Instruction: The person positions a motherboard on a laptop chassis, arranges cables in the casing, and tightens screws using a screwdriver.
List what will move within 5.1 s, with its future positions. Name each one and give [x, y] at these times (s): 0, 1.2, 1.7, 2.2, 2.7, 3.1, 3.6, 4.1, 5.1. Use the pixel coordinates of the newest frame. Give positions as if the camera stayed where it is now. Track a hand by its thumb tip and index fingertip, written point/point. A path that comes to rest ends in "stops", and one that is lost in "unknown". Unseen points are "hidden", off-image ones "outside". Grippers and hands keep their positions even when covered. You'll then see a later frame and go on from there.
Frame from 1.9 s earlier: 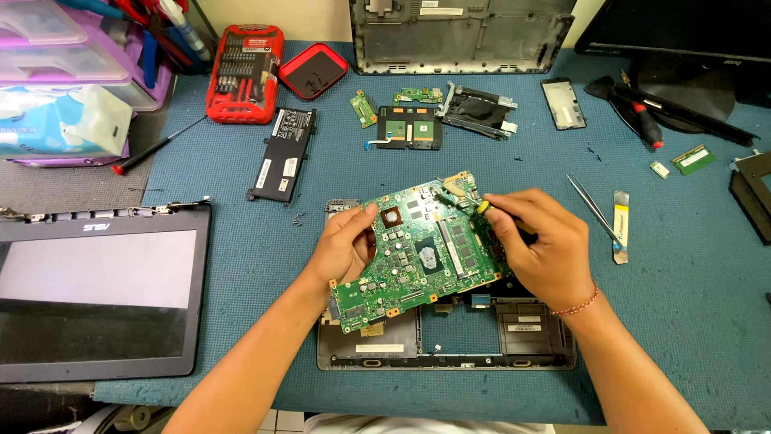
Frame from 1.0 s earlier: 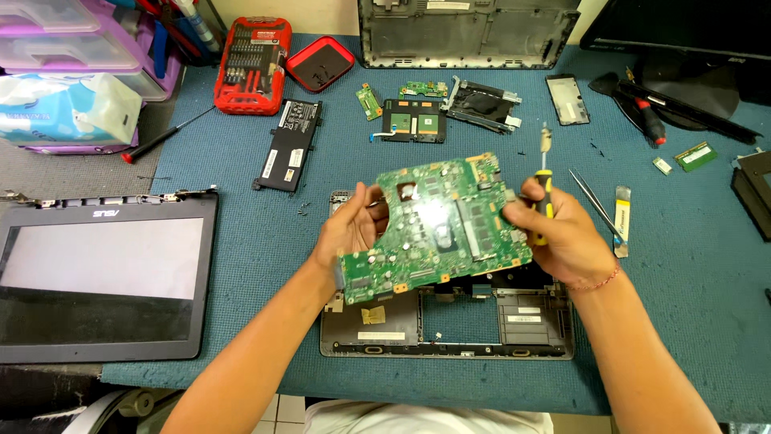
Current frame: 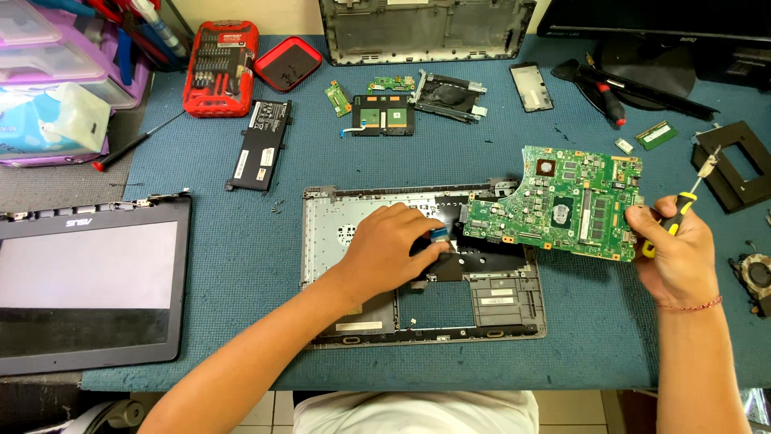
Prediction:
green laptop motherboard: [561, 210] [487, 220] [475, 227] [473, 233] [470, 241] [471, 240] [470, 240] [470, 240] [464, 242]
yellow and black screwdriver: [682, 207] [591, 200] [567, 208] [565, 214] [553, 225] [548, 226] [553, 221] [558, 220] [496, 245]
left hand: [446, 246]/[440, 227] [412, 267]/[426, 211] [403, 275]/[419, 208] [401, 282]/[419, 211] [399, 297]/[425, 223] [402, 295]/[427, 222] [403, 296]/[428, 225] [403, 294]/[424, 228] [383, 279]/[408, 231]
right hand: [633, 212]/[666, 219] [552, 213]/[581, 212] [532, 225]/[557, 224] [530, 229]/[555, 231] [523, 241]/[542, 241] [525, 240]/[541, 242] [527, 241]/[539, 219] [531, 242]/[538, 224] [477, 265]/[493, 261]

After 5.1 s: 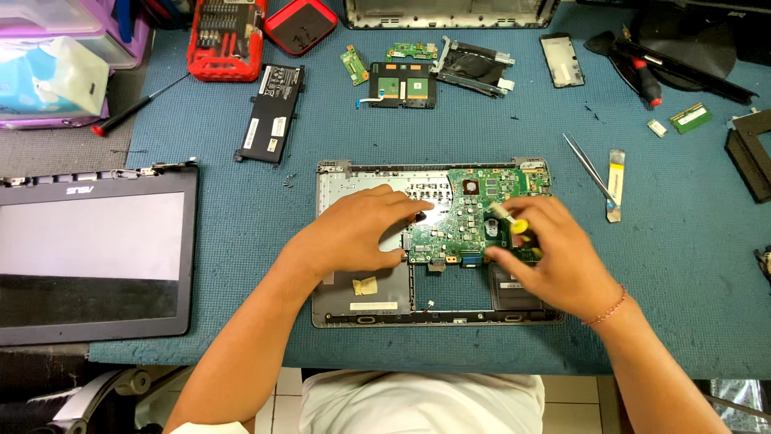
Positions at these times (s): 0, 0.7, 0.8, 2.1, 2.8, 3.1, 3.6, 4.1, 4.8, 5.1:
green laptop motherboard: [484, 222] [491, 218] [492, 218] [489, 221] [489, 215] [492, 214] [488, 209] [510, 178] [705, 178] [685, 193]
yellow and black screwdriver: [518, 225] [429, 240] [431, 239] [457, 285] [462, 232] [459, 235] [446, 222] [440, 204] [759, 115] [708, 134]
left hand: [397, 257]/[425, 208] [399, 266]/[430, 200] [401, 266]/[429, 201] [417, 266]/[444, 209] [415, 265]/[441, 201] [410, 264]/[441, 206] [422, 254]/[449, 192] [425, 233]/[441, 162] [426, 218]/[422, 150] [420, 215]/[413, 149]
right hand: [497, 246]/[513, 242] [430, 262]/[436, 246] [431, 262]/[437, 244] [452, 282]/[455, 278] [452, 266]/[454, 237] [451, 264]/[457, 237] [450, 257]/[435, 212] [455, 235]/[439, 194] [672, 155]/[737, 141] [649, 172]/[708, 155]

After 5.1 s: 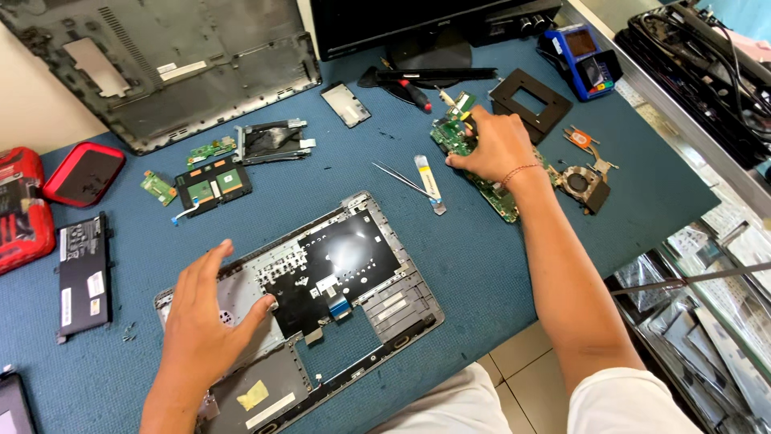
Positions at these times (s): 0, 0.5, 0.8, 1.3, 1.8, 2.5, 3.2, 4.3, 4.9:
yellow and black screwdriver: [466, 118] [470, 117] [562, 104] [639, 155] [640, 157] [311, 233] [340, 210] [513, 69] [374, 214]
left hand: [266, 300]/[229, 245] [266, 300]/[229, 245] [265, 299]/[229, 242] [254, 288]/[237, 252] [232, 286]/[230, 257] [244, 273]/[233, 250] [263, 240]/[263, 242] [459, 163]/[462, 155] [219, 298]/[207, 270]
right hand: [447, 162]/[476, 132] [439, 158]/[475, 135] [555, 103]/[565, 128] [633, 158]/[640, 149] [636, 160]/[640, 150] [309, 235]/[295, 228] [343, 207]/[330, 214] [522, 75]/[510, 64] [364, 242]/[380, 229]

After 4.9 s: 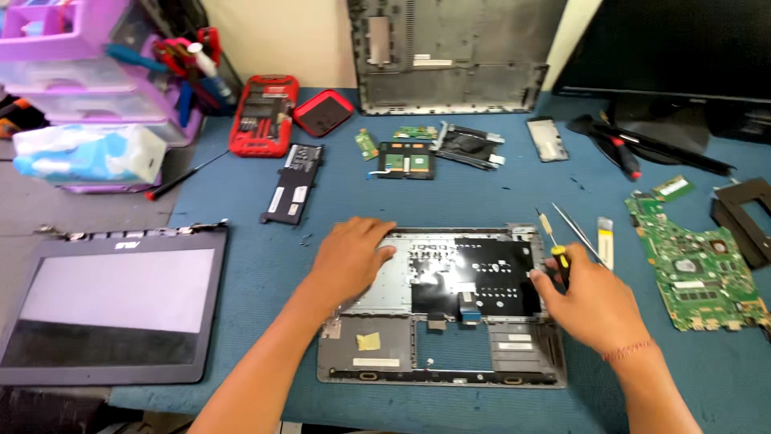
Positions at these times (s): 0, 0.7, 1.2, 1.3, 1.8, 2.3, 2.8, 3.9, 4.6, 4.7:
yellow and black screwdriver: [560, 257] [580, 261] [623, 265] [639, 244] [438, 142] [360, 192] [449, 167] [561, 178] [559, 188] [559, 188]
gray laptop palmrest chassis: [441, 303] [437, 293] [459, 272] [469, 274] [483, 295] [445, 271] stops
touchpad module with ribbon cable: [406, 162] [406, 162] [406, 162] [406, 162] [406, 162] [406, 162] [406, 162] [425, 159] [433, 210] [428, 216]
left hand: [392, 250]/[393, 224] [386, 222]/[387, 229] [353, 230]/[368, 227] [354, 254]/[371, 245] [465, 385]/[444, 343] [474, 354]/[459, 361] [439, 349]/[463, 348] [425, 179]/[422, 134] [425, 235]/[420, 193] [418, 240]/[412, 198]
right hand: [538, 275]/[555, 273] [550, 285]/[564, 283] [642, 260]/[604, 237] [614, 245]/[631, 248] [430, 174]/[439, 164] [363, 206]/[368, 203] [442, 175]/[452, 182] [557, 190]/[562, 179] [451, 240]/[445, 175] [443, 244]/[436, 186]

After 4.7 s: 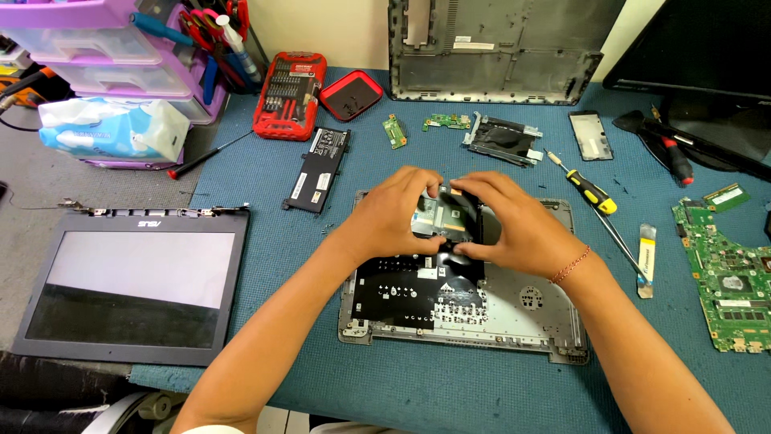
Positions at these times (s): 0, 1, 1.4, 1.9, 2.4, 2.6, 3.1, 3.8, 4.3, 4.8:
yellow and black screwdriver: [592, 193] [494, 192] [497, 178] [541, 158] [562, 113] [557, 115] [544, 128] [552, 186] [556, 203] [519, 211]
touchpad module with ribbon cable: [445, 215] [416, 197] [412, 193] [413, 198] [412, 194] [411, 192] [415, 199] [487, 204] [501, 232] [465, 233]
metal hard drive caddy with black liner: [504, 139] [504, 139] [504, 139] [499, 137] [513, 108] [512, 118] [507, 127] stops
left hand: [434, 242]/[428, 199] [428, 222]/[405, 187] [427, 217]/[402, 183] [423, 219]/[404, 180] [422, 218]/[401, 177] [421, 216]/[401, 174] [425, 223]/[409, 180] [421, 235]/[422, 180] [436, 267]/[454, 242] [418, 285]/[423, 257]
right hand: [461, 248]/[454, 186] [509, 202]/[501, 189] [486, 204]/[491, 188] [528, 178]/[540, 174] [541, 131]/[553, 133] [541, 136]/[551, 135] [512, 161]/[523, 146] [518, 240]/[514, 191] [540, 257]/[559, 231] [494, 261]/[518, 237]

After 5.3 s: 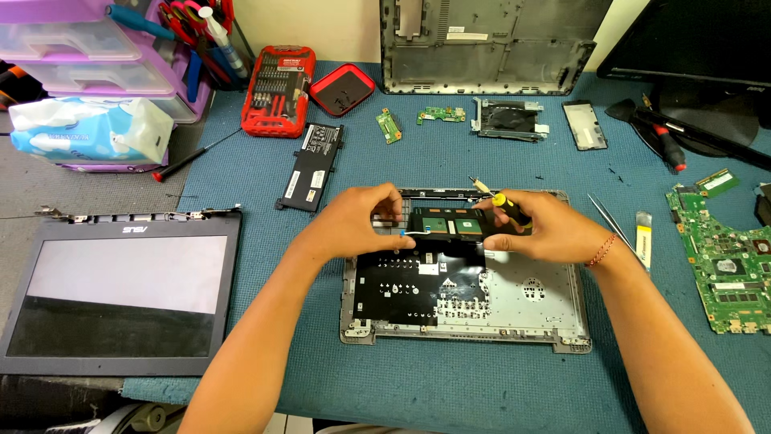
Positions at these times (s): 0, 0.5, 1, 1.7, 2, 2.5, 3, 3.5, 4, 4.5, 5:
yellow and black screwdriver: [506, 206] [497, 210] [499, 203] [491, 217] [497, 214] [500, 208] [495, 210] [494, 211] [498, 208] [505, 207] [498, 210]
left hand: [410, 248]/[397, 219] [409, 248]/[413, 226] [406, 245]/[412, 221] [409, 241]/[414, 217] [414, 240]/[415, 219] [413, 237]/[414, 218] [414, 233]/[415, 217] [416, 235]/[414, 221] [413, 241]/[413, 228] stops

